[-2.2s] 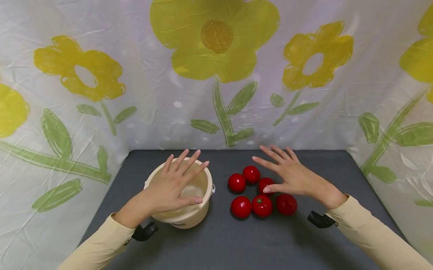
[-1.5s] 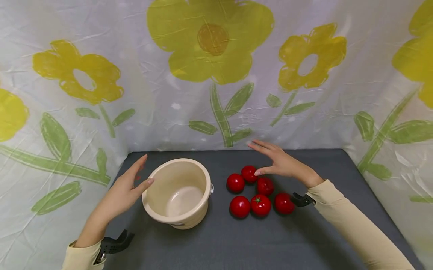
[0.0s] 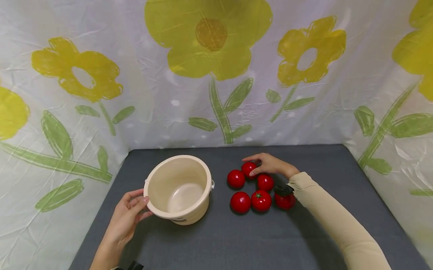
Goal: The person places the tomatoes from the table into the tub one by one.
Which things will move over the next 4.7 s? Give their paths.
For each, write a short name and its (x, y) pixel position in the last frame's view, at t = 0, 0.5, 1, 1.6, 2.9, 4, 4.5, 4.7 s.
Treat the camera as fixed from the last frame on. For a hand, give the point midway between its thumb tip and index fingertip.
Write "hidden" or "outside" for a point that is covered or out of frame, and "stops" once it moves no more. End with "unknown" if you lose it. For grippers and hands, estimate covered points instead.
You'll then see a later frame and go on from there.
cream plastic tub: (179, 190) (180, 191) (183, 191) (190, 192) (195, 193) stops
red tomato: (250, 170) (251, 168) (249, 158) (237, 149) (190, 160) (180, 182) (180, 190) (181, 192)
left hand: (145, 193) (146, 192) (149, 191) (155, 191) (160, 193) stops
right hand: (243, 167) (243, 166) (241, 156) (230, 146) (183, 155) (172, 180) (172, 188) (173, 189)

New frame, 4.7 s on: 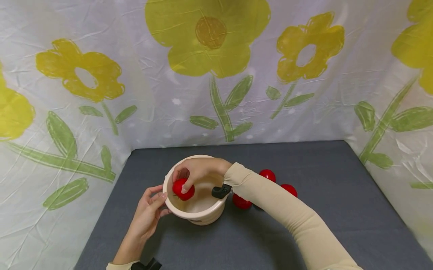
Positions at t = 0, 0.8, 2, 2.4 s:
red tomato: (183, 189) (187, 194) (190, 201) (190, 201)
right hand: (175, 186) (178, 193) (176, 180) (184, 165)

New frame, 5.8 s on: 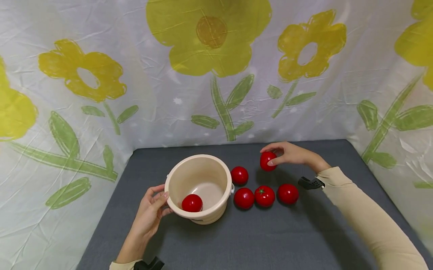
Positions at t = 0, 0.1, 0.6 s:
red tomato: (269, 161) (268, 158) (260, 141)
right hand: (260, 158) (260, 155) (253, 138)

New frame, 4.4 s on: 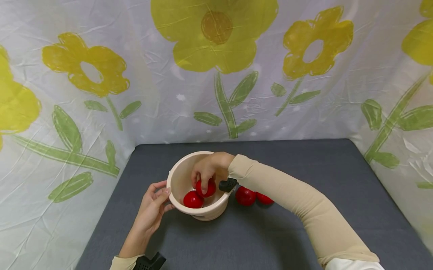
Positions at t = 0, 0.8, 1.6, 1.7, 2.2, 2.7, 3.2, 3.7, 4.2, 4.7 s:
red tomato: (242, 175) (242, 175) (242, 175) (242, 175) (242, 175) (242, 175) (242, 175) (241, 174) (241, 171) (243, 149)
right hand: (195, 190) (193, 192) (188, 182) (189, 178) (204, 150) (226, 151) (231, 167) (232, 173) (233, 168) (233, 146)

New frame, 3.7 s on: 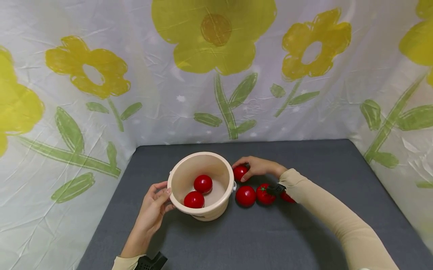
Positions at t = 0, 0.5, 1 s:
red tomato: (241, 173) (241, 170) (242, 149)
right hand: (233, 173) (233, 169) (233, 146)

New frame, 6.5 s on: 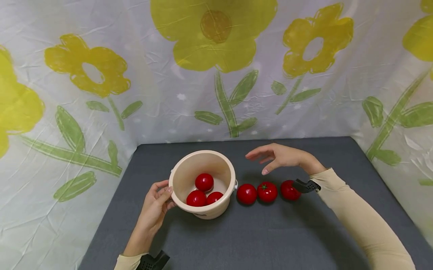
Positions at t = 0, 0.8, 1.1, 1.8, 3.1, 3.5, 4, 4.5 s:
red tomato with green stem: (267, 192) (267, 192) (267, 192) (268, 186) (253, 149) (243, 142) (230, 145) (218, 151)
right hand: (250, 163) (258, 183) (260, 187) (262, 183) (247, 147) (237, 141) (225, 144) (213, 150)

